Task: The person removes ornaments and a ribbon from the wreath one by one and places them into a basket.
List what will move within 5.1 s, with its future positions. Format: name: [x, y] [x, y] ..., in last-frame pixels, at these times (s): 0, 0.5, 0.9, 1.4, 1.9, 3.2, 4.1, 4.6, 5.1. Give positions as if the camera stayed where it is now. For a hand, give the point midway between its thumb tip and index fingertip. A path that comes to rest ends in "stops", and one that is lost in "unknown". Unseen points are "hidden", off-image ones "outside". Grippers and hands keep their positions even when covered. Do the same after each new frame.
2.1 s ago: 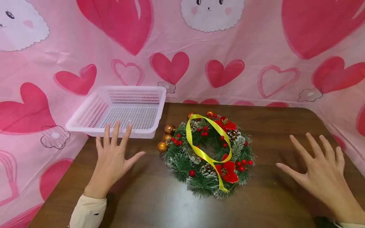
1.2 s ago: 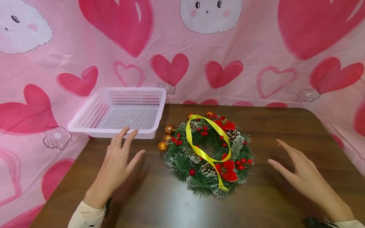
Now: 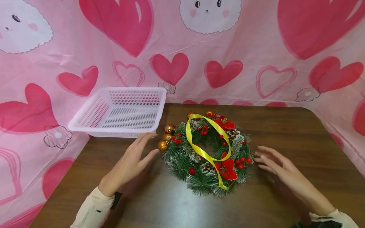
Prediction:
left hand: [156, 144] [159, 144] [161, 143] [162, 142] [163, 145] [163, 146] [166, 147] [167, 145] [166, 143]
right hand: [262, 153] [260, 153] [259, 155] [257, 158] [256, 160] [255, 164] stops

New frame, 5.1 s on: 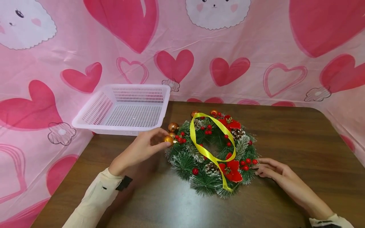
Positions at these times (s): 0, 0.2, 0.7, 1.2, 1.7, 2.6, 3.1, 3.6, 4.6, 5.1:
gold glitter ball ornament: [168, 140] [169, 139] [172, 137] [171, 134] [169, 131] [168, 128] [163, 123] [158, 114] [149, 109] [148, 111]
left hand: [170, 142] [171, 141] [172, 139] [171, 136] [170, 132] [168, 130] [163, 125] [158, 113] [147, 109] [145, 110]

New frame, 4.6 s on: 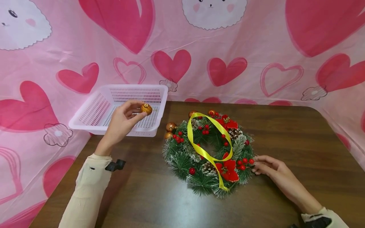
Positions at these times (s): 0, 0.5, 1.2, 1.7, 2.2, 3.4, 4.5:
gold glitter ball ornament: [146, 110] [144, 111] [145, 114] [145, 116] [146, 118] hidden [146, 112]
left hand: [144, 109] [142, 111] [143, 114] [144, 116] [144, 118] [147, 119] [168, 128]

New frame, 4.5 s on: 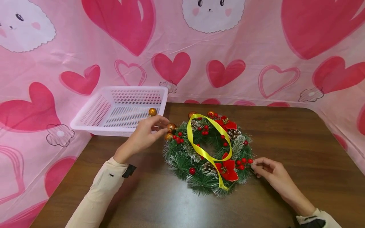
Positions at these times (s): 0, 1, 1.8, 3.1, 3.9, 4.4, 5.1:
gold ball ornament: [169, 137] [173, 144] [172, 144] [172, 137] [174, 133] [175, 132] [178, 133]
left hand: [168, 128] [175, 139] [175, 145] [176, 138] [178, 134] [179, 132] [181, 133]
right hand: [254, 167] [262, 164] [261, 159] [258, 163] stops

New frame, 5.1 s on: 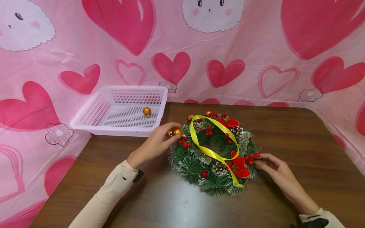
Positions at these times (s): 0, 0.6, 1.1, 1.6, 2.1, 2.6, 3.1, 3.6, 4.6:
gold ball ornament: [177, 132] [180, 134] [182, 135] [185, 135] [187, 129] [182, 128] [177, 122] [170, 117] [155, 108]
left hand: [181, 132] [183, 134] [185, 134] [188, 134] [191, 130] [185, 128] [177, 122] [170, 117] [154, 108]

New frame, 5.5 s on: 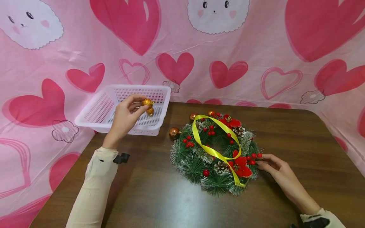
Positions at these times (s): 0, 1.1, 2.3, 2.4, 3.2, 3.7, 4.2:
gold ball ornament: [147, 104] [147, 109] [130, 121] stops
left hand: [145, 103] [144, 108] [146, 110] [146, 110] [158, 112] [163, 113] [172, 119]

